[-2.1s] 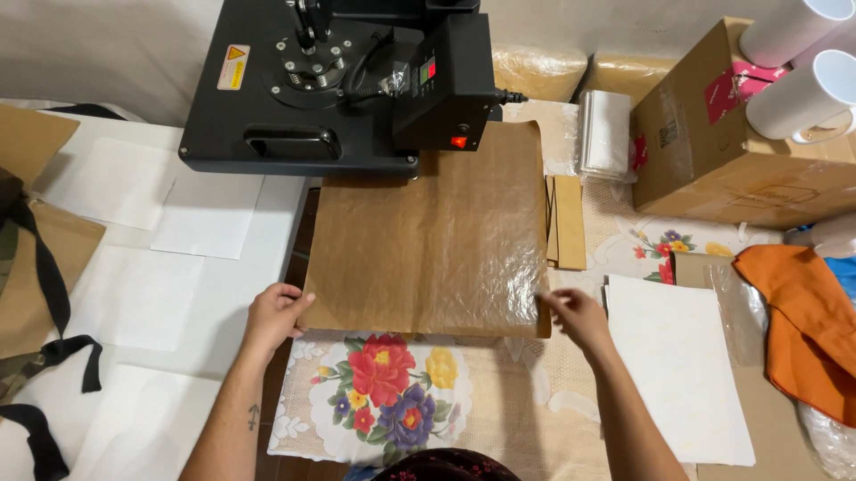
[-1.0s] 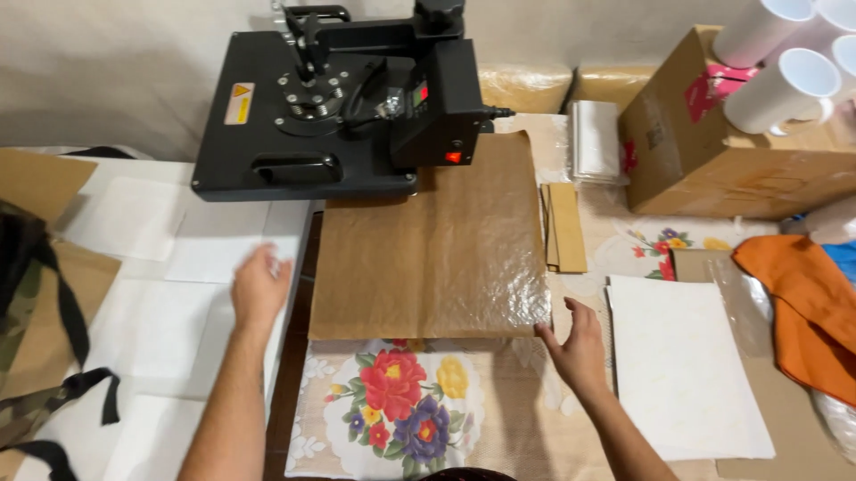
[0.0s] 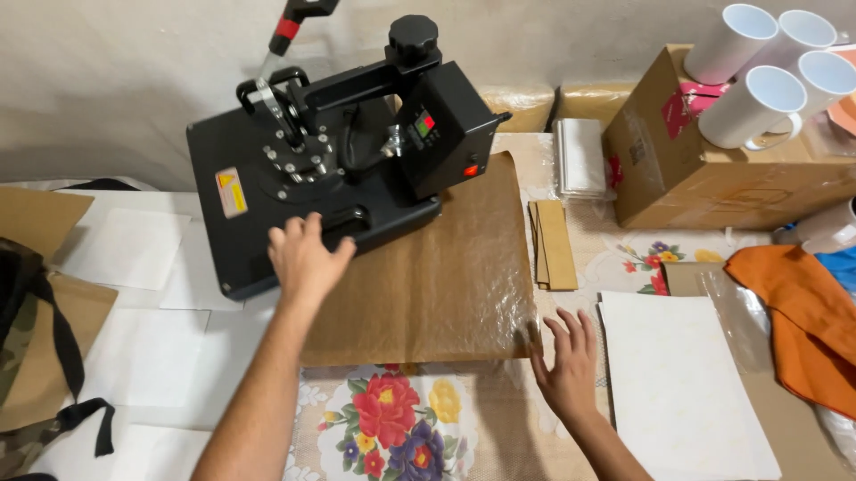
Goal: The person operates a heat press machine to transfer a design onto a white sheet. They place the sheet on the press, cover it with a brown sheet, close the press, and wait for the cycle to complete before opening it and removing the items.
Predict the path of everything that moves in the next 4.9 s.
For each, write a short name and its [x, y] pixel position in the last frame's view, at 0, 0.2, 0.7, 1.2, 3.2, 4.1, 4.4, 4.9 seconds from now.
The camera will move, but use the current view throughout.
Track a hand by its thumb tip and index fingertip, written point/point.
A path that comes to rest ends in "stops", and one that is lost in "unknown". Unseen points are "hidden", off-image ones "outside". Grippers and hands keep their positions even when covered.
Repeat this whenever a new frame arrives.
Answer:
black heat press swing head with lever: [306, 179] [329, 213] [383, 235] [388, 234] [393, 242] [395, 242] [395, 238] [405, 237]
left hand: [349, 240]/[316, 217] [426, 266]/[387, 244] [325, 193]/[352, 195] [294, 179]/[278, 171] [316, 201]/[305, 210] stops
right hand: [533, 345]/[546, 322] [465, 321]/[488, 280] [464, 260]/[509, 215] [478, 253]/[509, 196] [363, 116]/[377, 35] [334, 336]/[399, 331] [354, 314]/[400, 328] [368, 298]/[403, 304]

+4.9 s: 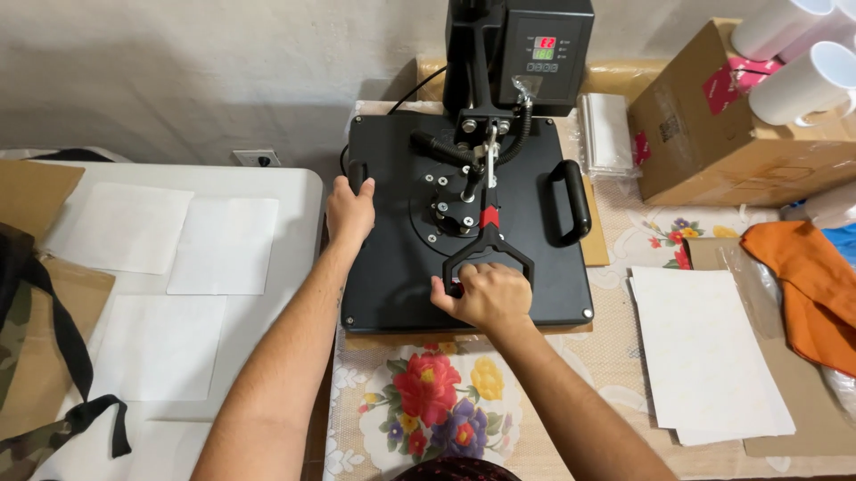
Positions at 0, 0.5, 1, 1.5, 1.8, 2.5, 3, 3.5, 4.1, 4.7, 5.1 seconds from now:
left hand: [366, 181]/[352, 187] [367, 182]/[345, 183] [353, 179]/[357, 193] [353, 180]/[361, 192] [362, 186]/[353, 179] [383, 204]/[379, 197] stops
right hand: [436, 282]/[472, 289] [431, 275]/[464, 275] [432, 271]/[464, 275] [432, 275]/[465, 279] [431, 273]/[465, 280] [440, 268]/[465, 278] [434, 274]/[466, 280] [438, 263]/[464, 281] [434, 264]/[460, 282] [443, 267]/[465, 279] [443, 266]/[467, 280]

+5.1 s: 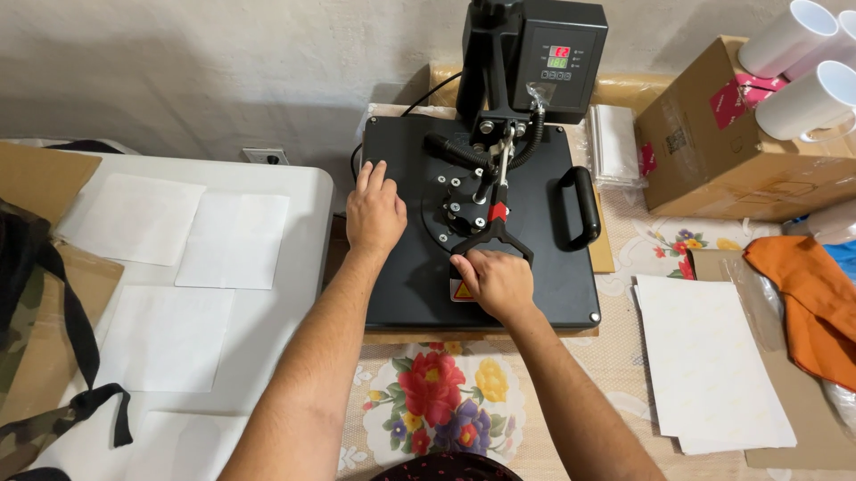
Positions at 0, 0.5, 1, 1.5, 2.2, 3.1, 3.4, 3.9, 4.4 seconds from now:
left hand: [392, 198]/[392, 197] [393, 198]/[389, 190] [382, 196]/[361, 170] [387, 193]/[361, 173] [387, 194]/[363, 172] [386, 173]/[364, 159] [387, 174]/[365, 158] [372, 179]/[364, 158] [371, 179]/[364, 159]

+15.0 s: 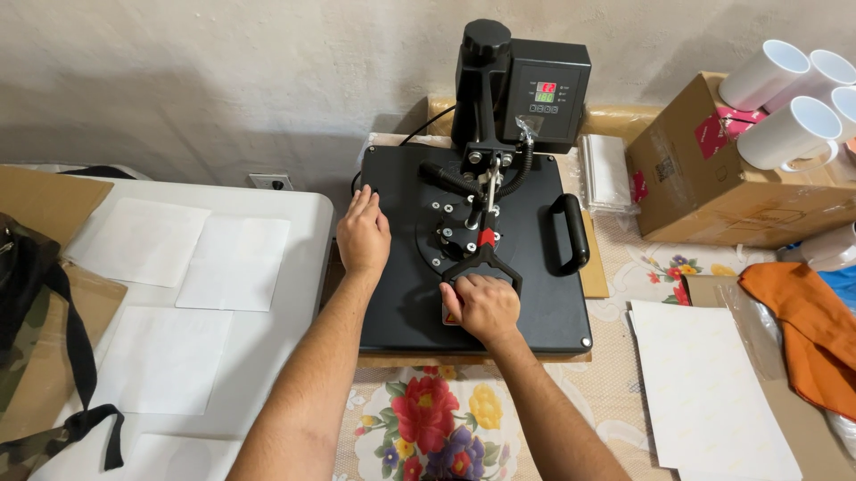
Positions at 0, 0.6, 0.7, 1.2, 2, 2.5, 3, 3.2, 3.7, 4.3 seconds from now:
left hand: [375, 211]/[376, 195] [376, 214]/[376, 194] [375, 214]/[377, 195] [376, 214]/[376, 195] [376, 215]/[376, 195] [377, 217]/[377, 194] [377, 218]/[376, 195] [380, 219]/[381, 195] [386, 227]/[392, 219] [387, 224]/[393, 222]

